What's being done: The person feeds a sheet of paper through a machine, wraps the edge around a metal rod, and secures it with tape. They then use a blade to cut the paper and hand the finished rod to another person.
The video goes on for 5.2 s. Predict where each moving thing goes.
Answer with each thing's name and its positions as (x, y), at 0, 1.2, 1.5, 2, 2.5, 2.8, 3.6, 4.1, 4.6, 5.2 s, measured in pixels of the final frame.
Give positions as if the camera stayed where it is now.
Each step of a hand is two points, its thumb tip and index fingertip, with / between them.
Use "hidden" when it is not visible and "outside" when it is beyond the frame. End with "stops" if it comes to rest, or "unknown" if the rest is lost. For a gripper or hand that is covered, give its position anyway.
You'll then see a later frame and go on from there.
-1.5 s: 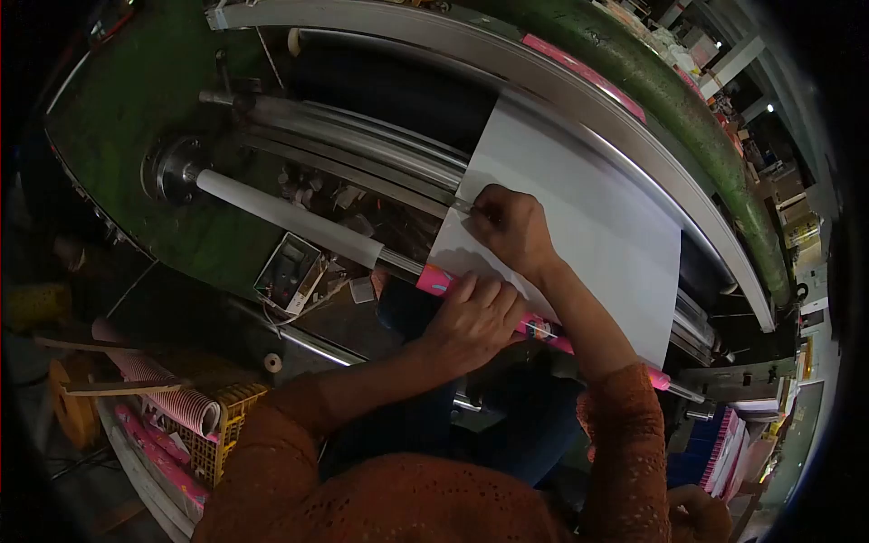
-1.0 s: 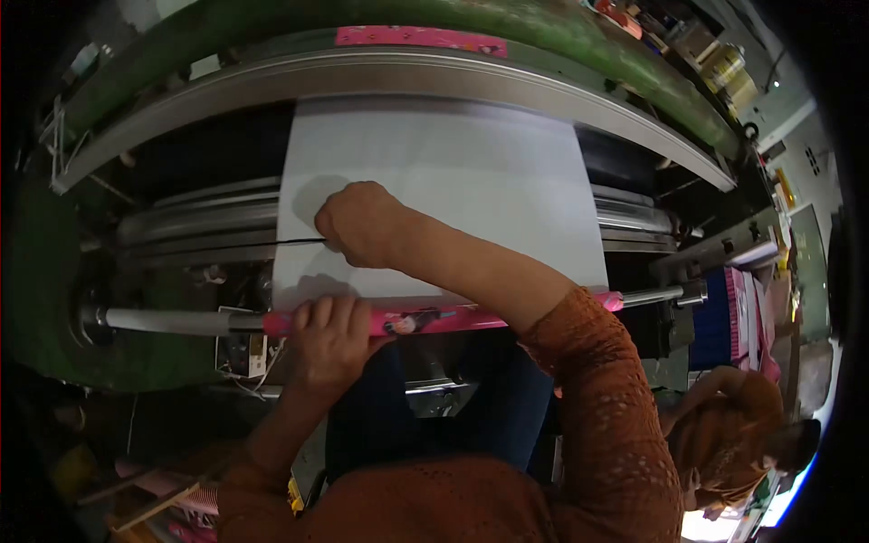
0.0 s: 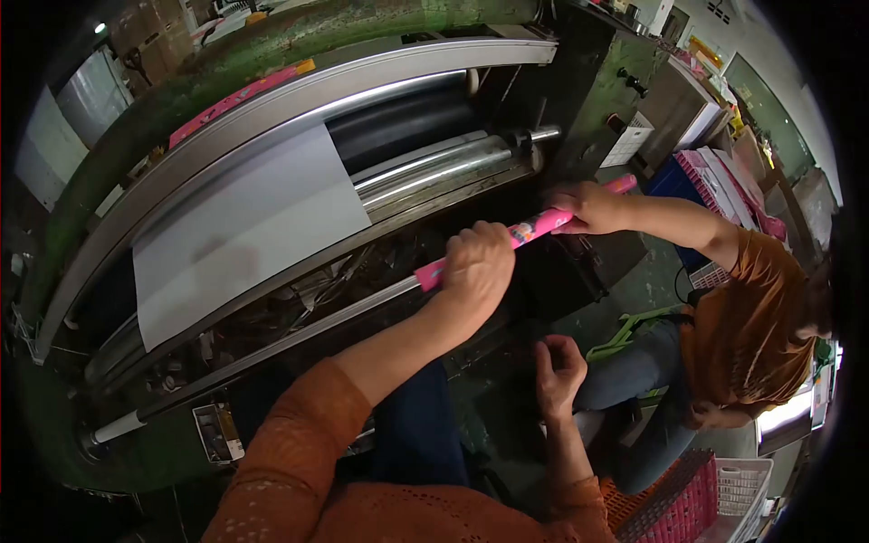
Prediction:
small metal blade: (542, 330) (159, 87) (159, 87) (159, 87) (159, 87) (159, 87) (159, 87) (159, 87) (159, 87) (170, 79)
white-backed wrapping paper sheet: (251, 231) (251, 253) (251, 267) (228, 280) (239, 265) (240, 263) (254, 268) (253, 266) (248, 262) (254, 244)
pink patterned paper roll: hidden hidden hidden hidden (264, 347) (266, 350) (279, 362) (269, 359) (274, 354) (277, 344)
left hand: (495, 243)/(485, 243) (184, 378)/(187, 367) (187, 402)/(191, 395) (164, 421)/(172, 415) (245, 381)/(220, 362) (241, 371)/(223, 367) (217, 341)/(214, 344) (205, 320)/(179, 289) (231, 388)/(206, 366) (301, 424)/(296, 420)
right hand: (539, 344)/(543, 343) (374, 282)/(370, 278) (382, 311)/(383, 317) (333, 324)/(330, 320) (278, 345)/(272, 325) (254, 352)/(260, 341) (250, 326)/(260, 326) (258, 352)/(243, 318) (279, 349)/(268, 312) (189, 77)/(212, 83)

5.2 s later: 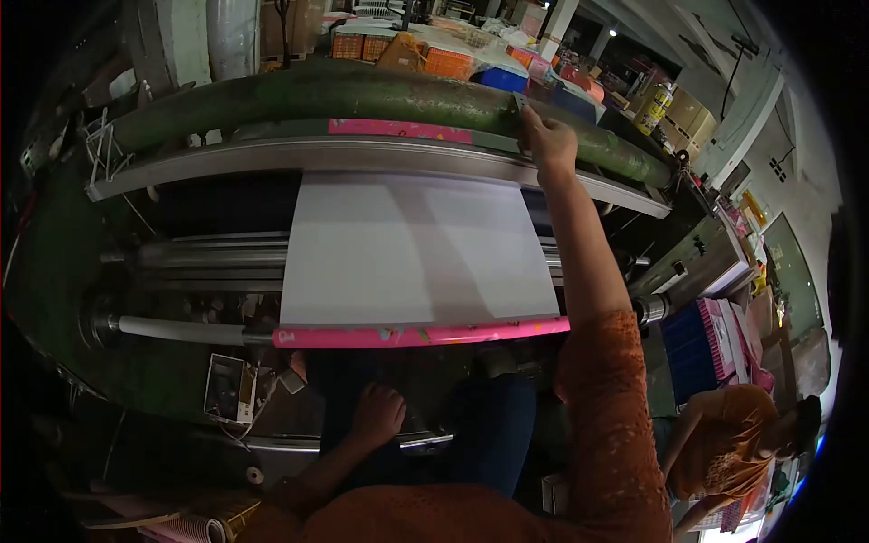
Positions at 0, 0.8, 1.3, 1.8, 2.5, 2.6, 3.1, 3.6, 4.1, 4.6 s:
small metal blade: (520, 105) (448, 406) hidden hidden (285, 269) (318, 279) (504, 326) (625, 351) (596, 212) (522, 109)
pink patterned paper roll: (424, 335) (424, 335) (424, 335) (424, 335) (383, 331) (391, 327) (462, 327) (642, 307) (689, 354) (689, 354)
left hand: (404, 408)/(399, 404) (409, 399)/(403, 394) (386, 392)/(381, 388) (393, 395)/(388, 392) (375, 353)/(350, 335) (376, 355)/(352, 334) (349, 349)/(346, 330) (592, 320)/(592, 317) (515, 393)/(526, 377) (346, 314)/(350, 310)
right hand: (520, 111)/(521, 125) (440, 409)/(442, 408) (451, 412)/(451, 408) (425, 356)/(424, 352) (300, 276)/(300, 273) (304, 277)/(301, 274) (561, 280)/(558, 277) (616, 367)/(617, 366) (594, 229)/(592, 235) (435, 403)/(428, 407)

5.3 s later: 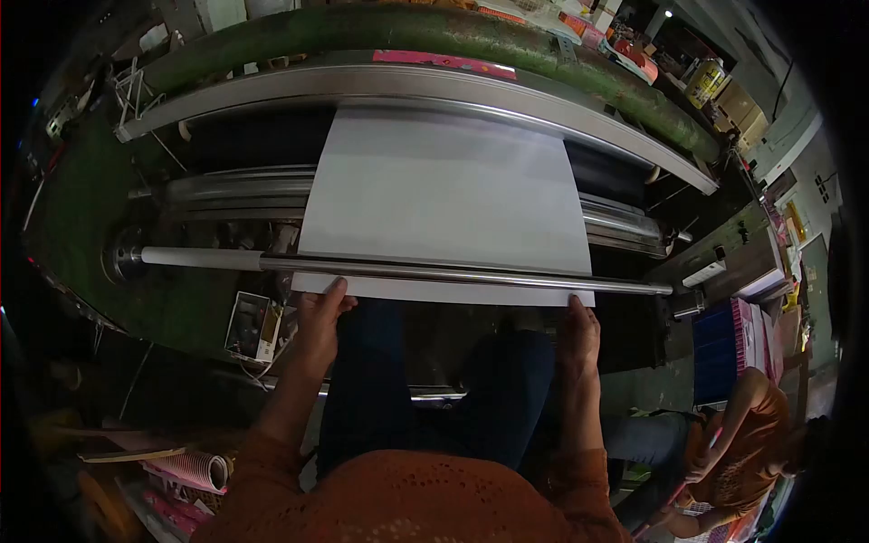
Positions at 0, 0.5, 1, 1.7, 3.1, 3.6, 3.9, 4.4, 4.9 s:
small metal blade: (565, 52) (565, 52) (565, 52) (565, 52) (565, 52) (545, 39) (417, 308) hidden hidden
white-backed wrapping paper sheet: (451, 201) (445, 191) (444, 188) (447, 193) (452, 182) stops
left hand: (342, 283)/(346, 281) (320, 289)/(327, 286) (443, 286)/(436, 256) (448, 260)/(433, 258) (408, 341)/(407, 320) (390, 342)/(385, 325) (402, 315)/(408, 312) (398, 337)/(392, 325) (405, 340)/(398, 329)
right hand: (574, 297)/(573, 303) (579, 271)/(583, 266) (496, 273)/(509, 258) (486, 255)/(498, 261) (510, 207)/(518, 199) (547, 53)/(544, 57) (433, 318)/(437, 320) (488, 366)/(490, 360) (487, 368)/(487, 363)

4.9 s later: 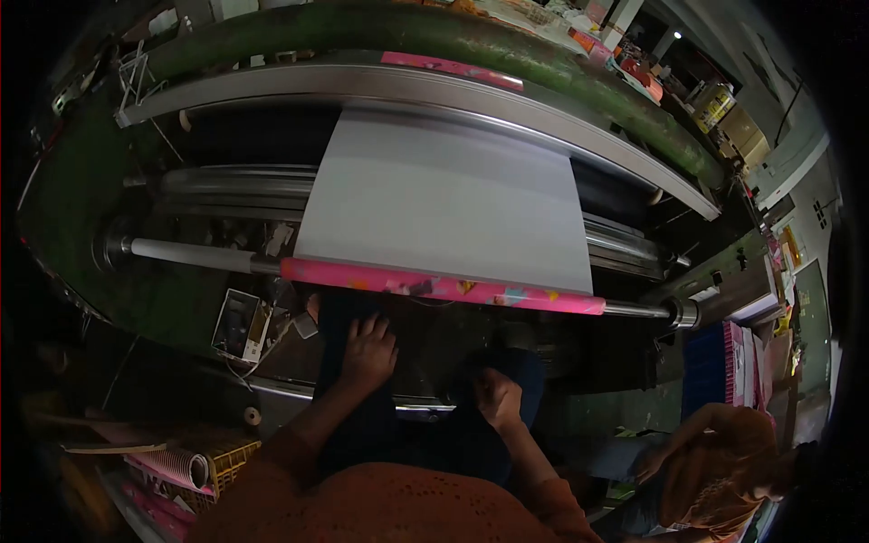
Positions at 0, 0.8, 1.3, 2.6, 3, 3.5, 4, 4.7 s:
small metal blade: hidden (314, 204) (313, 206) (678, 345) (621, 110) (587, 74) (587, 74) hidden
white-backed wrapping paper sheet: (451, 197) (451, 197) (451, 197) (451, 197) (451, 197) (451, 197) (448, 220) (451, 230)
pink patterned paper roll: (443, 288) (386, 277) (406, 270) (688, 312) (686, 475) (686, 475) (686, 475) hidden
left hand: (396, 351)/(389, 340) (372, 291)/(355, 264) (378, 304)/(360, 277) (654, 324)/(659, 307) (466, 331)/(466, 319) (360, 259)/(374, 245) (344, 309)/(359, 283) (330, 303)/(338, 293)
right hand: (477, 385)/(478, 379) (331, 205)/(333, 202) (334, 210)/(332, 207) (675, 353)/(674, 352) (623, 113)/(619, 119) (486, 340)/(480, 336) (564, 336)/(563, 308) (540, 355)/(549, 337)

